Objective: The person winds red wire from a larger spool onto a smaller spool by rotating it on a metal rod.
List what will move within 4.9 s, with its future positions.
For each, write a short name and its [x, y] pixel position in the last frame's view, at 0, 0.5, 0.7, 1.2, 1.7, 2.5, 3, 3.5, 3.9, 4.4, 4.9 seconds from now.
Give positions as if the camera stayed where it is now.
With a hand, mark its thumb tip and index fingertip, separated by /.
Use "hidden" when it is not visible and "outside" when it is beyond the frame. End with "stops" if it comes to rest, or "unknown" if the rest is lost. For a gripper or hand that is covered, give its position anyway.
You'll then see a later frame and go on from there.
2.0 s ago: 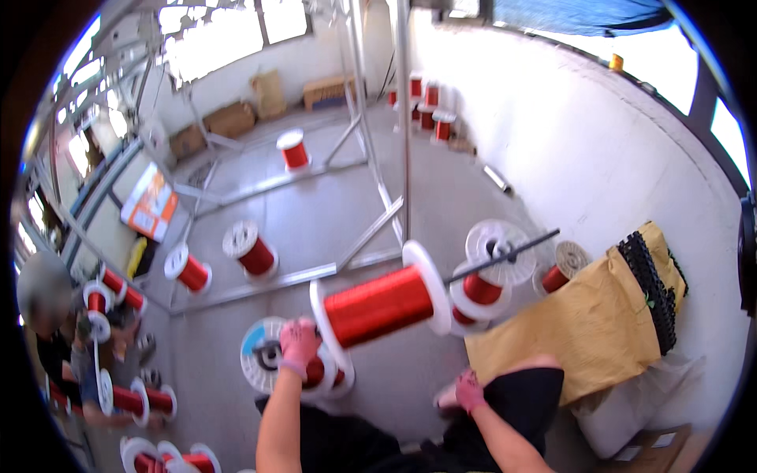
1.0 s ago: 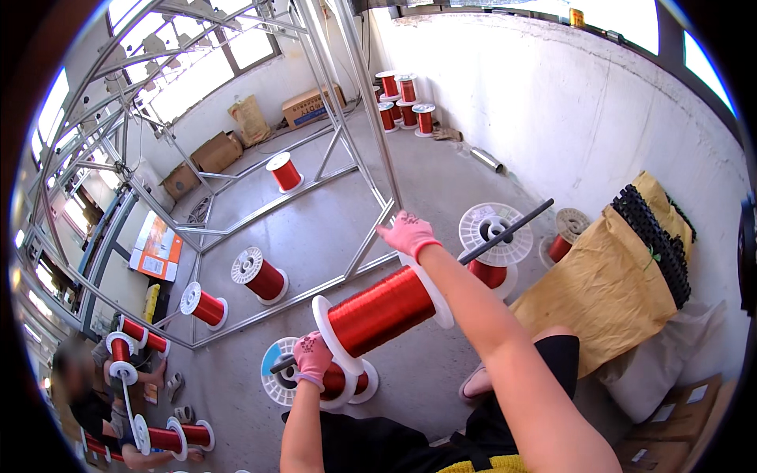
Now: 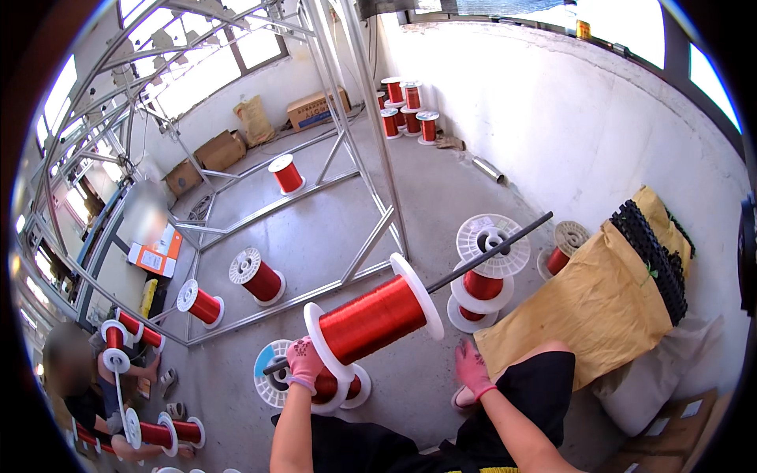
right hand: [460, 347]/[465, 340] [401, 253]/[413, 250] [456, 347]/[460, 327] [464, 362]/[472, 346] [470, 259]/[471, 253] [464, 351]/[468, 338] [463, 328]/[464, 321] [386, 250]/[406, 244] [464, 361]/[471, 343] [466, 301]/[468, 291] [384, 242]/[406, 231]

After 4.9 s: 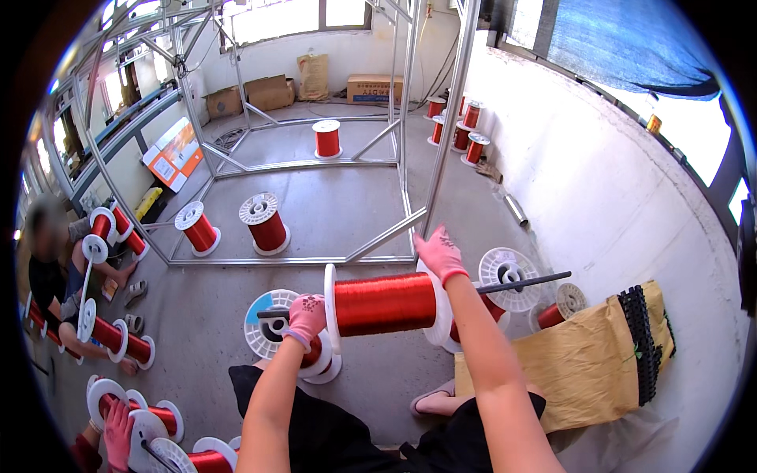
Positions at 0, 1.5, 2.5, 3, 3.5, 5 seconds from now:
right hand: [420, 238]/[441, 236] [430, 258]/[442, 257] [467, 319]/[468, 311] [432, 287]/[445, 277] [444, 357]/[452, 348] [450, 356]/[459, 347]

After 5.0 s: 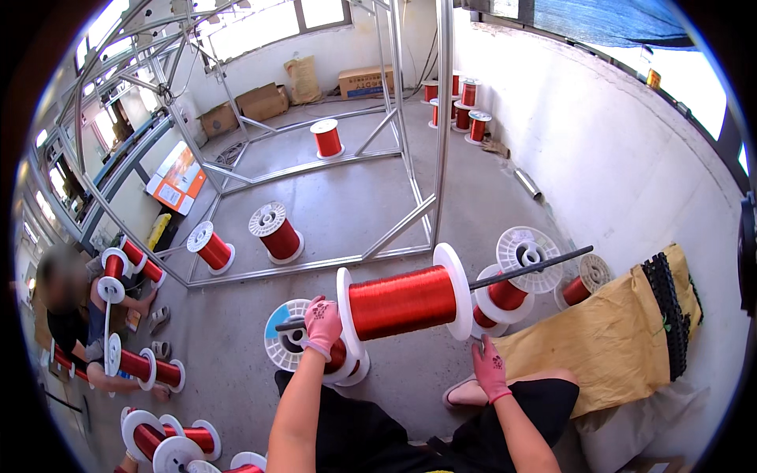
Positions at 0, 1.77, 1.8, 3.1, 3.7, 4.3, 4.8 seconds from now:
right hand: [476, 345]/[484, 335] [471, 349]/[474, 340] [477, 342]/[480, 333] [458, 365]/[471, 357] [444, 233]/[459, 237] [462, 366]/[472, 357] [466, 355]/[473, 350]

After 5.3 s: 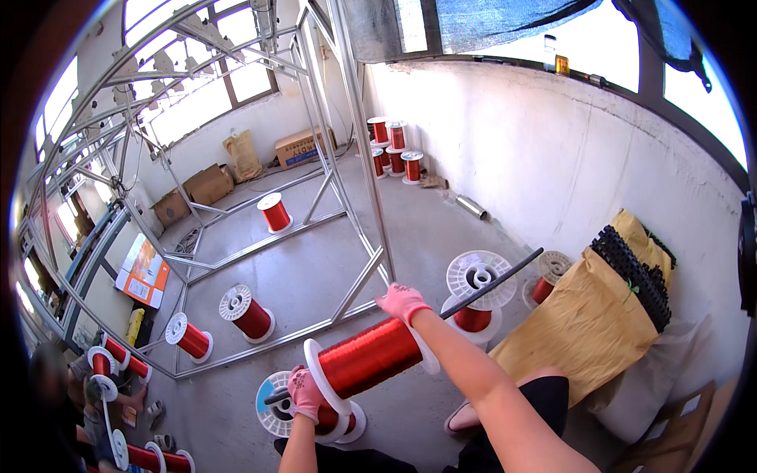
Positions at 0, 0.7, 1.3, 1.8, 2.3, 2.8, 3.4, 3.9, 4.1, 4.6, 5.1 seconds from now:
right hand: [383, 291]/[398, 283] [447, 381]/[456, 370] [461, 335]/[462, 328] [408, 331]/[417, 318] [447, 385]/[453, 377] [462, 326]/[463, 317] [391, 301]/[394, 299] [434, 374]/[437, 363] [441, 377]/[444, 370] [462, 369]/[463, 364] [381, 300]/[395, 300]

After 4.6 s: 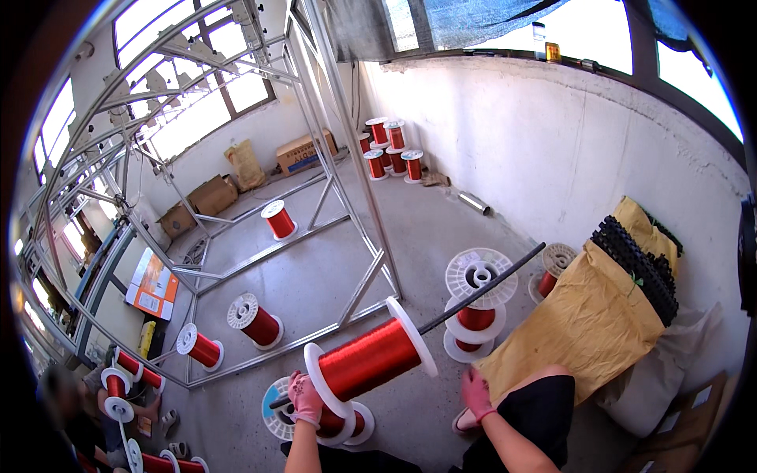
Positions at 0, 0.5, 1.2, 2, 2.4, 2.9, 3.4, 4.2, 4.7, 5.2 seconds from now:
left hand: [318, 379]/[318, 380] [321, 381]/[318, 380] [315, 379]/[314, 377] [314, 376]/[314, 372] [318, 380]/[316, 380] [320, 381]/[319, 381] [321, 371]/[323, 380] stops
right hand: [465, 369]/[467, 364] [380, 303]/[394, 303] [450, 384]/[459, 374] [380, 294]/[388, 291] [459, 399]/[471, 384] [466, 387]/[472, 377] [392, 287]/[407, 279] [475, 374]/[480, 359] [471, 305]/[470, 296] [405, 303]/[416, 293]

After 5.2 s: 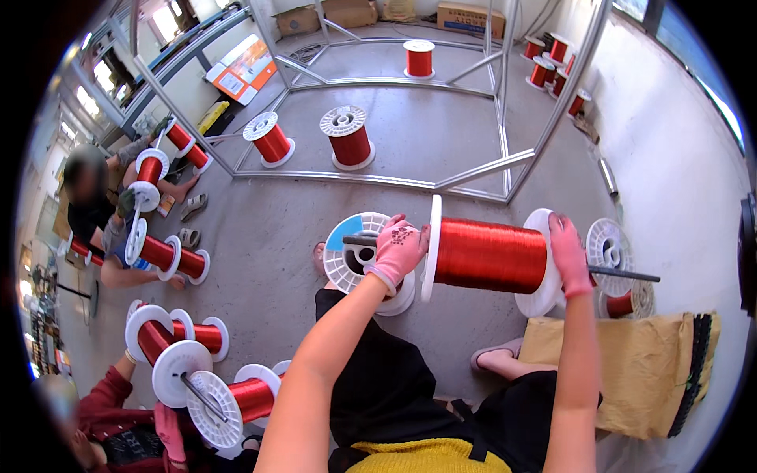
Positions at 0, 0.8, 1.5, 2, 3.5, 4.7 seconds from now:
large white spool of red wire on a metal rod: [490, 255] [484, 251] [486, 256] [474, 251] [473, 253] [474, 241]
left hand: [426, 229]/[413, 245] [414, 236]/[407, 249] [413, 246]/[410, 247] [405, 239]/[403, 240] [406, 243]/[403, 240] [404, 238]/[401, 229]
right hand: [554, 225]/[561, 221] [564, 308]/[555, 302] [549, 211]/[556, 217] [528, 321]/[538, 313] [525, 330]/[535, 323] [504, 345]/[514, 336]

